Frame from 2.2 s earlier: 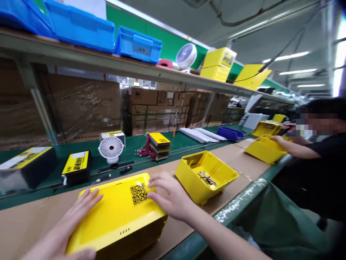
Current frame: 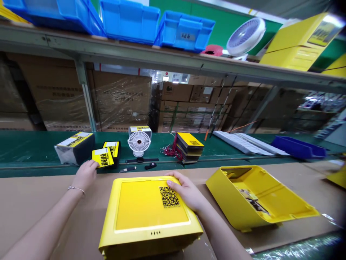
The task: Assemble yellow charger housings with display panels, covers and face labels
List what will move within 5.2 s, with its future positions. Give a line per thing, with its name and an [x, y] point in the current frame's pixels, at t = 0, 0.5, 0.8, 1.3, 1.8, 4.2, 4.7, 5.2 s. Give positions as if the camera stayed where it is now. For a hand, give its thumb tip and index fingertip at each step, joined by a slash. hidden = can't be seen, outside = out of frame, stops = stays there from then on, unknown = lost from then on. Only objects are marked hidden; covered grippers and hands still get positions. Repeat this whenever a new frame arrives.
yellow charger housing: [150, 215] [170, 215] [135, 244] stops
printed face label with window: [103, 157] [121, 218] outside outside hidden [94, 248] [103, 227] [114, 240]
white 3M backing sheet: hidden [121, 216] outside outside outside outside hidden hidden
left hand: [99, 168]/[101, 166] [83, 178]/[78, 158] [148, 256]/[145, 208] outside outside [70, 206]/[118, 182] [66, 194]/[111, 166] [71, 225]/[112, 184]
right hand: [168, 180]/[167, 178] [171, 181]/[169, 177] [163, 231]/[156, 223] [177, 238]/[170, 239] [189, 232]/[187, 236] outside unknown

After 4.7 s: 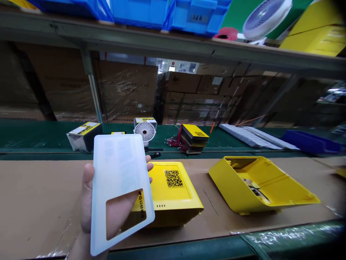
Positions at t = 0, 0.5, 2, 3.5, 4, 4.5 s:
yellow charger housing: [170, 194] [170, 194] [170, 194] [160, 189] [160, 193] [219, 185]
printed face label with window: [121, 191] [131, 199] [159, 183] [154, 181] [155, 171] hidden
left hand: [89, 165]/[124, 146] [96, 187]/[126, 162] [156, 211]/[156, 171] [140, 193]/[141, 166] unknown

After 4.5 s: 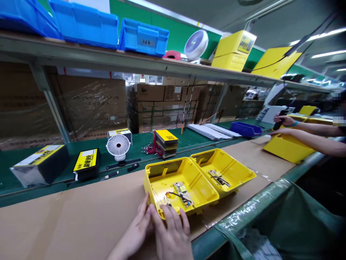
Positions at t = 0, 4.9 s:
yellow charger housing: [180, 188] [245, 161]
left hand: [150, 210]/[149, 196] [124, 197]/[139, 193]
right hand: [160, 229]/[151, 209] [134, 220]/[129, 208]

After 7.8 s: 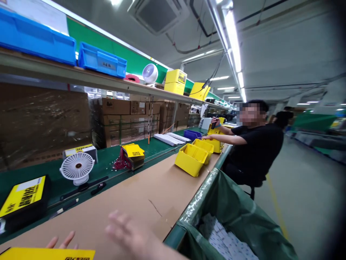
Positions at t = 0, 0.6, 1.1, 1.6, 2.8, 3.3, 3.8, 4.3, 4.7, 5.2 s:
yellow charger housing: hidden hidden hidden outside outside [98, 259] outside [103, 254] outside [77, 243]
yellow and black display panel with wire: hidden [133, 179] [149, 169] [123, 180] [75, 211] [75, 224] [87, 218] [81, 222] [88, 216] [77, 222]
right hand: [119, 259]/[113, 227] [156, 186]/[152, 178] [165, 180]/[165, 170] [140, 181]/[140, 174] [93, 199]/[90, 177] [89, 208]/[95, 208] [54, 245]/[67, 237] [99, 222]/[90, 232] [114, 194]/[114, 193] [109, 228]/[111, 220]

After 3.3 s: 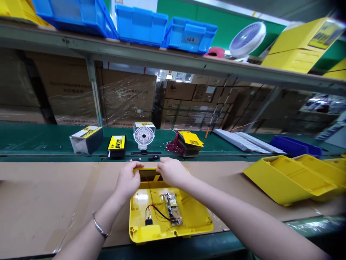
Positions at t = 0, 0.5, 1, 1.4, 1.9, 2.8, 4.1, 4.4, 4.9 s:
yellow charger housing: [168, 206] [166, 206] [168, 205] [172, 211] [156, 186] [156, 185] [157, 197] [164, 184] [149, 189]
printed face label with window: [117, 142] [117, 142] [117, 142] [117, 142] [117, 142] [117, 142] [137, 156] [140, 226] [160, 234]
yellow and black display panel with wire: [150, 175] [158, 175] [154, 176] [159, 174] [156, 174] [156, 176] [166, 184] [159, 172] [154, 177]
left hand: [138, 171]/[144, 167] [141, 168]/[138, 173] [142, 168]/[138, 170] [138, 171]/[139, 171] [131, 203]/[140, 171] [142, 159]/[139, 162] [118, 149]/[113, 139] [149, 188]/[145, 163] [165, 219]/[174, 195]
right hand: [159, 169]/[162, 172] [141, 179]/[145, 179] [167, 183]/[160, 186] [180, 169]/[178, 168] [180, 192]/[180, 188] [170, 162]/[170, 160] [168, 174]/[166, 159] [171, 156]/[169, 156] [171, 191]/[170, 189]

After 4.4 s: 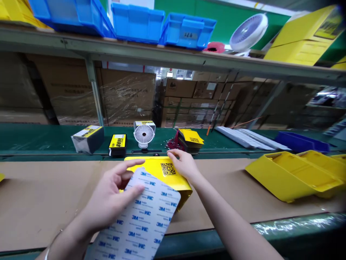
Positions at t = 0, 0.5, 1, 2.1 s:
yellow charger housing: [162, 181] [144, 184] stops
printed face label with window: [138, 220] [155, 227] [161, 219] [159, 209]
yellow and black display panel with wire: [157, 169] [149, 172] stops
left hand: [144, 183]/[141, 160] [158, 212]/[168, 190] [158, 202]/[176, 198] [141, 192]/[175, 197]
right hand: [169, 153]/[167, 154] [165, 186]/[164, 183] [174, 174]/[172, 170] [186, 193]/[189, 197]

